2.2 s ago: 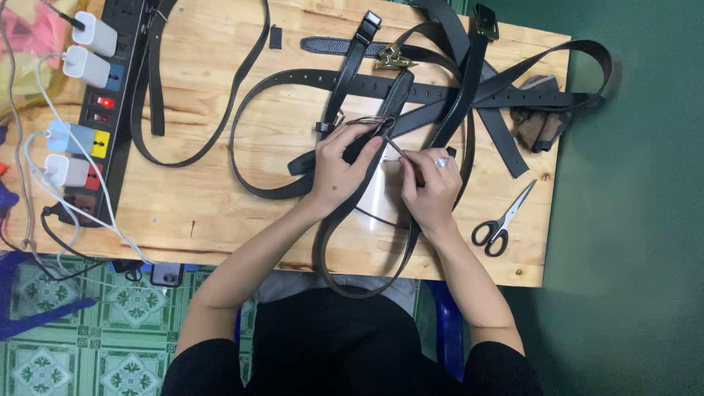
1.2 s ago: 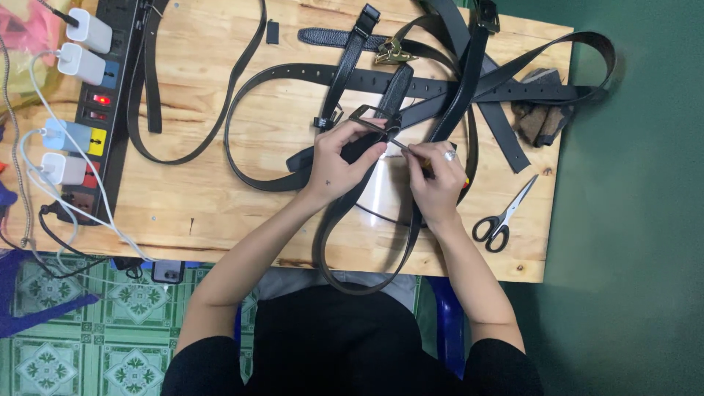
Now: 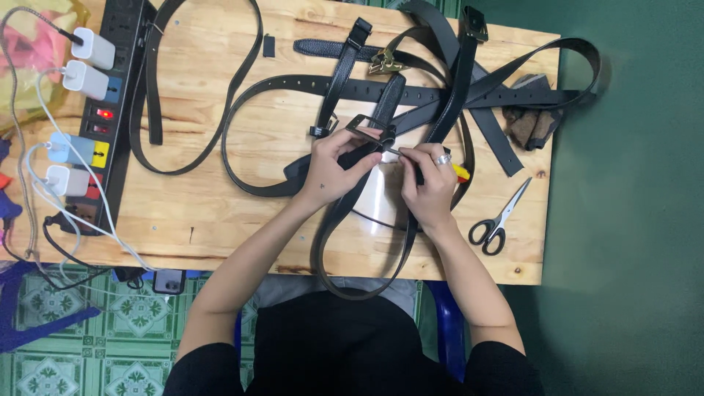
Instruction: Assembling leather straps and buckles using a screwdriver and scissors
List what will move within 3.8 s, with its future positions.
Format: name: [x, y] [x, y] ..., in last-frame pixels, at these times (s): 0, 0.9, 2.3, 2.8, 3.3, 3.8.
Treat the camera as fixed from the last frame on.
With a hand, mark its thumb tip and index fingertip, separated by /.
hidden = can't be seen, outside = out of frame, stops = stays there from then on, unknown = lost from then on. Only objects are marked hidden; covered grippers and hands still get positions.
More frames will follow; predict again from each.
yellow and red screwdriver: [422, 161] [429, 162] [451, 180] [430, 181] [345, 123] [385, 143]
left hand: [383, 153]/[379, 137] [381, 150]/[380, 137] [394, 179]/[397, 166] [409, 211]/[409, 173] [357, 162]/[333, 114] [385, 167]/[378, 128]
right hand: [403, 154]/[400, 151] [401, 153]/[396, 149] [443, 160]/[451, 144] [431, 181]/[432, 176] [383, 177]/[388, 152] [375, 182]/[375, 165]

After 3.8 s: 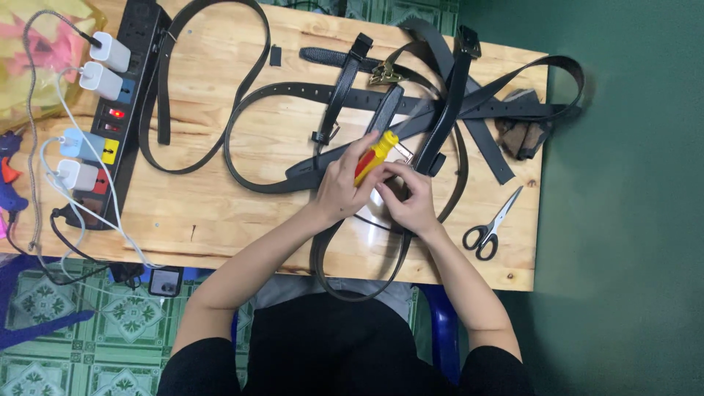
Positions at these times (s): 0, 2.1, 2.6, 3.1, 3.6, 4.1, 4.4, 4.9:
yellow and red screwdriver: hidden hidden [232, 203] [435, 156] [447, 143] [448, 142] [439, 153] [382, 166]
right hand: [373, 183]/[374, 166] [379, 175]/[373, 171] [371, 181]/[368, 175] [436, 161]/[433, 149] [454, 148]/[444, 141] [451, 150]/[443, 142] [429, 159]/[426, 151] [383, 189]/[385, 151]

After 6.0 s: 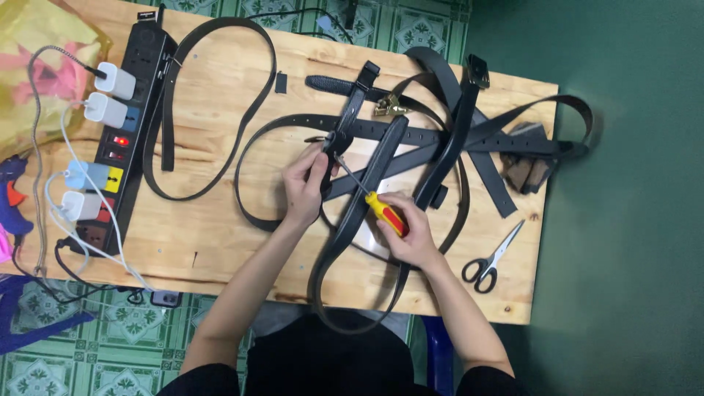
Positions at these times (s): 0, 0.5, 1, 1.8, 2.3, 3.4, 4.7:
yellow and red screwdriver: [376, 204] [377, 198] [374, 200] [374, 208] [372, 207] [378, 202] [397, 214]
black leather belt with silver pin buckle: [238, 174] [238, 161] [233, 170] [233, 187] [233, 189] [231, 184] [225, 189]
left hand: [322, 152]/[340, 160] [325, 149]/[337, 158] [320, 153]/[334, 153] [320, 157]/[331, 149] [322, 157]/[334, 153] [328, 157]/[333, 143] [364, 188]/[366, 180]
right hand: [378, 219]/[380, 198] [380, 215]/[382, 195] [376, 216]/[378, 196] [376, 222]/[377, 203] [374, 221]/[375, 203] [380, 216]/[381, 196] [387, 204]/[389, 198]

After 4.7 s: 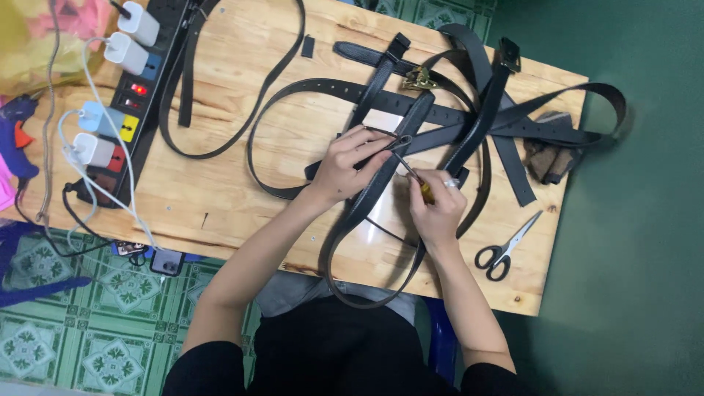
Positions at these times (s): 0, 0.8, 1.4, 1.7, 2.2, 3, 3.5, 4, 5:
yellow and red screwdriver: [421, 185] [437, 185] [440, 200] [442, 199] [443, 193] [455, 178] [463, 185] stops
black leather belt with silver pin buckle: [250, 137] [256, 135] [260, 134] [252, 135] [256, 128] stops
left hand: [393, 150]/[396, 142] [398, 156]/[403, 145] [358, 120]/[371, 118] [338, 104]/[347, 103] [364, 126]/[372, 121] [392, 168]/[392, 154] [391, 204]/[399, 191] [381, 151]/[399, 131] [391, 171]/[399, 155]
right hand: [411, 175]/[413, 168] [422, 174]/[416, 173] [407, 181]/[415, 193] [405, 180]/[413, 191] [415, 183]/[416, 173] [421, 174]/[427, 162] [402, 192]/[404, 177] [410, 181]/[420, 167] [399, 187]/[403, 172]

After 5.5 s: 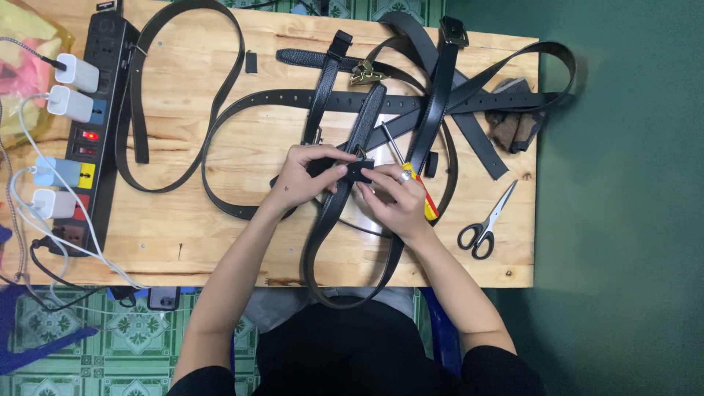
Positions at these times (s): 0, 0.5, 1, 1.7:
left hand: [346, 170]/[353, 160] [350, 176]/[353, 160] [349, 181]/[352, 125] [350, 175]/[356, 144]
right hand: [359, 179]/[357, 170] [358, 183]/[357, 177] [351, 193]/[363, 160] [349, 198]/[360, 166]

